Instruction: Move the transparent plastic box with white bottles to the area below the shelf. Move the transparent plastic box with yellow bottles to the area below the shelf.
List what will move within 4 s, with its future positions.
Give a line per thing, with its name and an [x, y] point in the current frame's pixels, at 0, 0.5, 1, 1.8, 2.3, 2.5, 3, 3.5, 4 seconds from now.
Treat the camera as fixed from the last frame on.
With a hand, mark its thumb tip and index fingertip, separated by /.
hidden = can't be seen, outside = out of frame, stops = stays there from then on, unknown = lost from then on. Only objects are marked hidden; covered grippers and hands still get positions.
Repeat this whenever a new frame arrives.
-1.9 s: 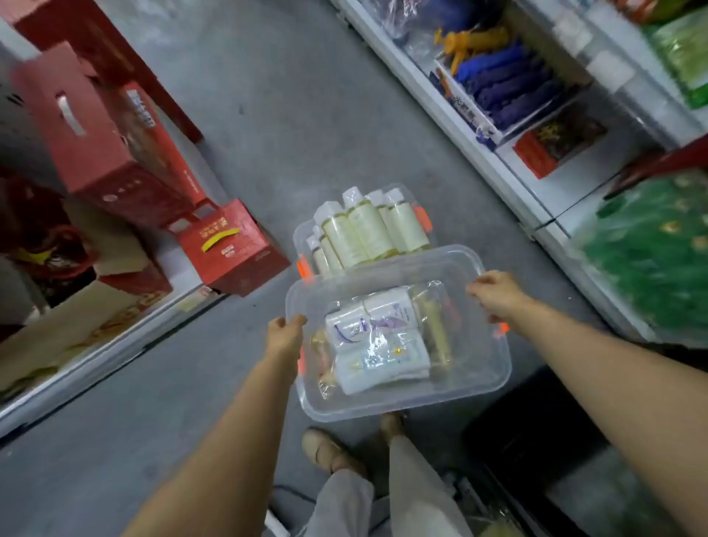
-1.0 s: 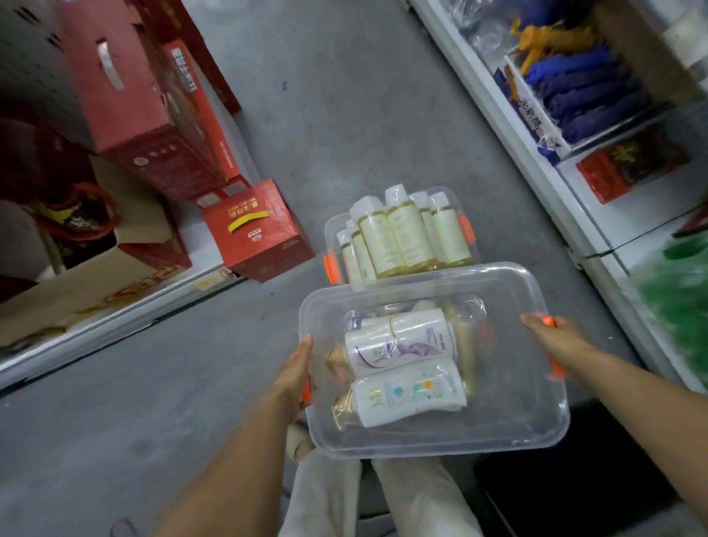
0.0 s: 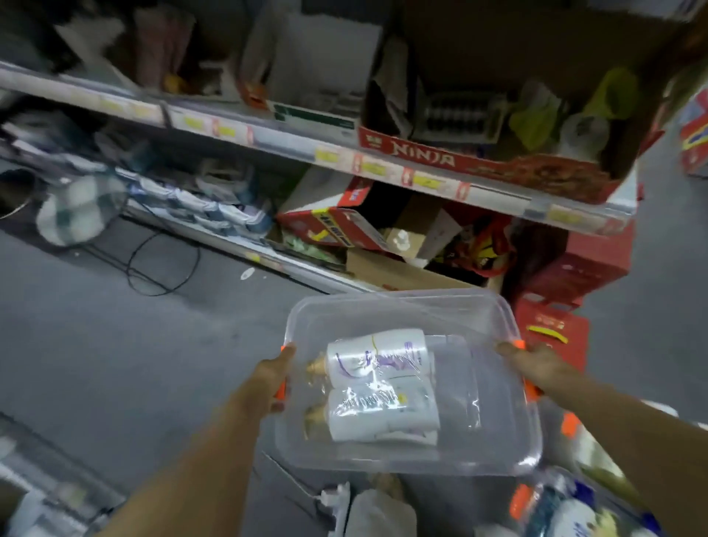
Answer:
clear plastic box with white pump bottles: [407, 382] [270, 328] [225, 297] [206, 292] [218, 291] [220, 293] [205, 282] [216, 288] [216, 288]
left hand: [293, 344]/[292, 376] [122, 319]/[138, 348] [84, 272]/[92, 291] [126, 234]/[125, 247] [157, 245]/[157, 254] [164, 251]/[164, 263] [156, 237]/[161, 246] [117, 189]/[136, 198] [146, 128]/[161, 140]
right hand: [494, 341]/[508, 362] [302, 257]/[325, 269] [240, 227]/[284, 247] [223, 256]/[227, 274] [232, 268]/[239, 282] [228, 273]/[241, 284] [207, 260]/[216, 267] [178, 202]/[183, 210] [201, 173]/[211, 178]

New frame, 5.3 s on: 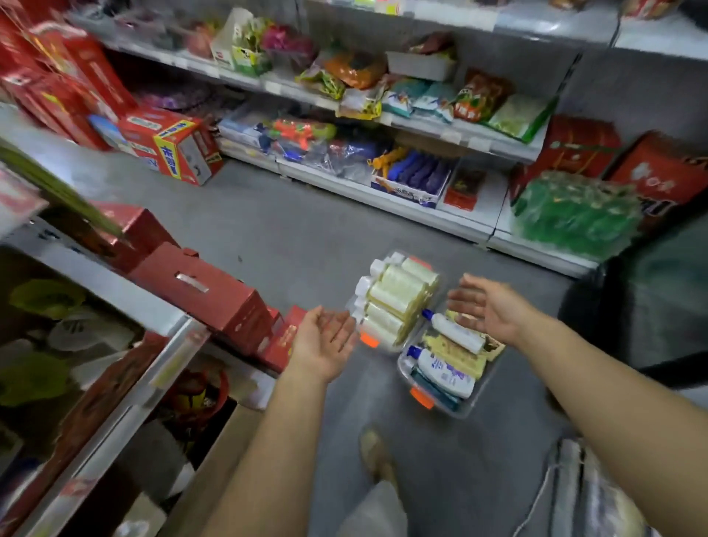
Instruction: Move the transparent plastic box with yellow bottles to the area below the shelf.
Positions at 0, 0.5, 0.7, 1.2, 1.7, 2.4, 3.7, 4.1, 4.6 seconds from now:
clear plastic box with yellow and white shampoo bottles: [450, 360] [450, 360] [450, 360] [450, 360] [456, 362] [459, 356] [405, 446] outside outside
left hand: [327, 309]/[338, 315] [371, 285]/[380, 285] [383, 296]/[389, 298] [422, 358]/[424, 364] [404, 366]/[416, 384] [420, 363]/[423, 382] outside outside outside
right hand: [461, 279]/[458, 287] [470, 243]/[472, 246] [475, 242]/[478, 243] [484, 287]/[485, 293] [468, 302]/[477, 301] [464, 303]/[473, 312] [373, 357]/[404, 360] [251, 496]/[292, 460] outside

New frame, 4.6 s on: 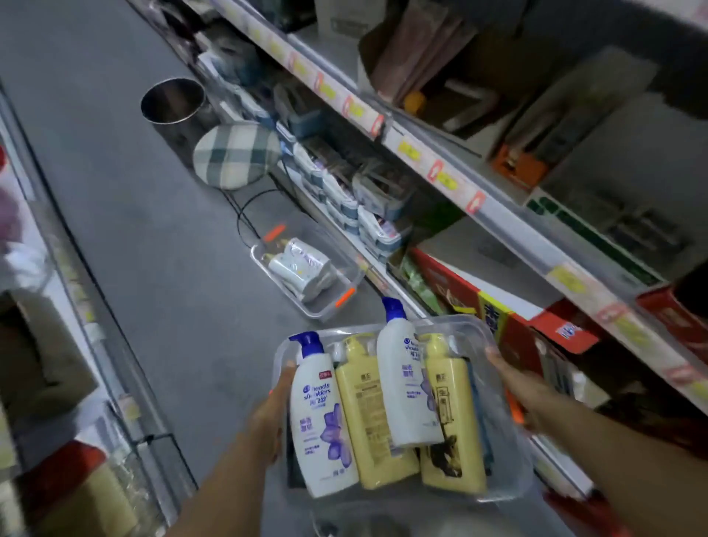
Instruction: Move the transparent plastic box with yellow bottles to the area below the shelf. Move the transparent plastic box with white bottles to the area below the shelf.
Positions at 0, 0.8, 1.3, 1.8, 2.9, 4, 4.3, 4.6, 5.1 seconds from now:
clear plastic box with yellow and white shampoo bottles: [400, 412] [239, 222] [153, 151] [165, 82] [186, 69] outside hidden hidden hidden
left hand: [300, 359]/[318, 403] [168, 186]/[172, 222] [113, 110]/[102, 139] [135, 47]/[127, 72] [183, 38]/[173, 57] [238, 2]/[229, 13] [350, 118]/[331, 133] [648, 328]/[633, 364] outside
right hand: [492, 344]/[490, 371] [321, 179]/[344, 229] [234, 127]/[259, 188] [242, 79]/[248, 124] [239, 97]/[250, 125] [204, 258]/[218, 244] outside outside unknown

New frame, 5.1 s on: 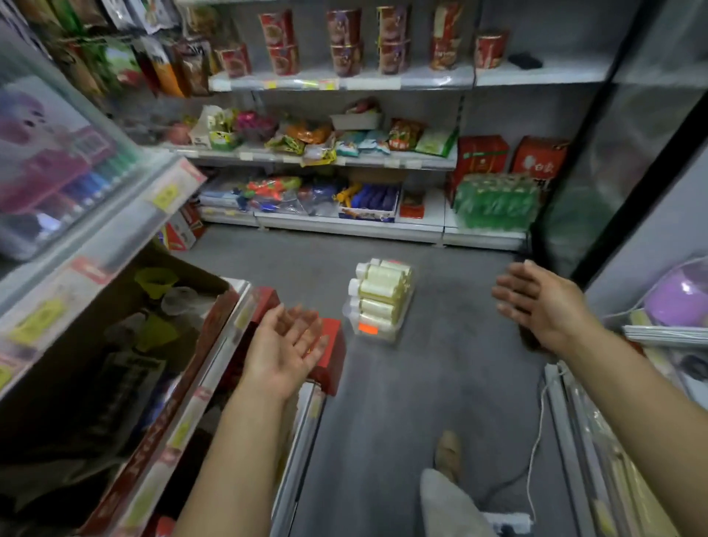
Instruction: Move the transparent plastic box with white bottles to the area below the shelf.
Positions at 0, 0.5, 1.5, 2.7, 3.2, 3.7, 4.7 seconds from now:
clear plastic box with pale white-capped bottles: [379, 299] [379, 299] [379, 299] [386, 293] [383, 287] [386, 257] [397, 276]
left hand: [290, 304]/[304, 310] [352, 204]/[363, 202] [336, 238]/[341, 236] [352, 321]/[365, 326] [354, 311]/[366, 317] [352, 287]/[368, 291] [408, 348]/[419, 330]
right hand: [524, 263]/[511, 270] [474, 164]/[469, 166] [376, 179]/[378, 180] [381, 254]/[391, 266] [374, 249]/[388, 265] [377, 218]/[389, 231] [346, 234]/[367, 242]

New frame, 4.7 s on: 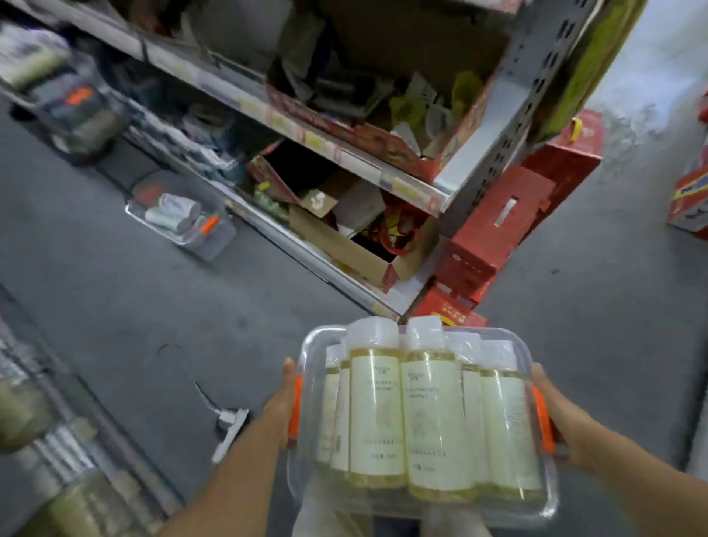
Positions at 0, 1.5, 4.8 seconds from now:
clear plastic box with pale white-capped bottles: [420, 423] outside outside
left hand: [293, 360]/[321, 401] outside outside
right hand: [530, 366]/[517, 411] [28, 116]/[67, 146] [38, 56]/[42, 82]

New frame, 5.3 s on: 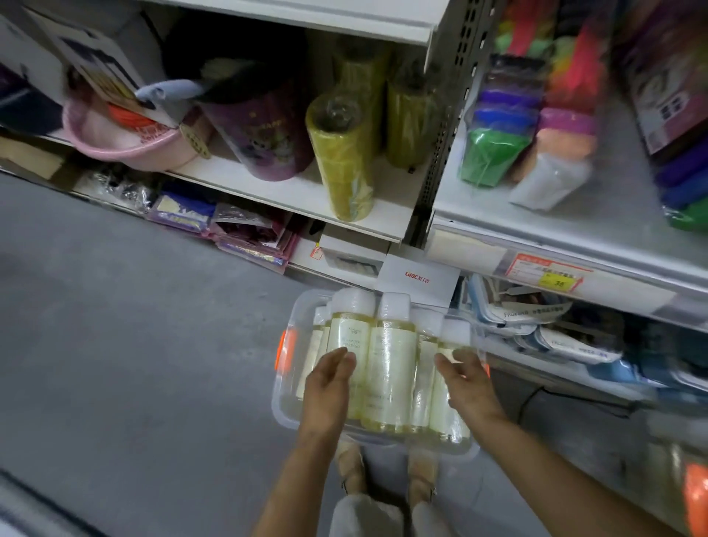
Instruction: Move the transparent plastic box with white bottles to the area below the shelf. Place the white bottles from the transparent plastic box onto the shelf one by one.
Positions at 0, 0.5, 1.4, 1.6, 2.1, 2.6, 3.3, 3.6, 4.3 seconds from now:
pale yellow bottle with white cap and label: [391, 365] [395, 362] [363, 448] outside hidden hidden hidden hidden hidden
left hand: [351, 357]/[349, 349] [348, 347]/[374, 363] [363, 374]/[377, 382] [334, 376]/[360, 377] unknown
right hand: [437, 355]/[447, 353] [364, 390]/[410, 373] [340, 474]/[379, 388] outside/[366, 397] unknown

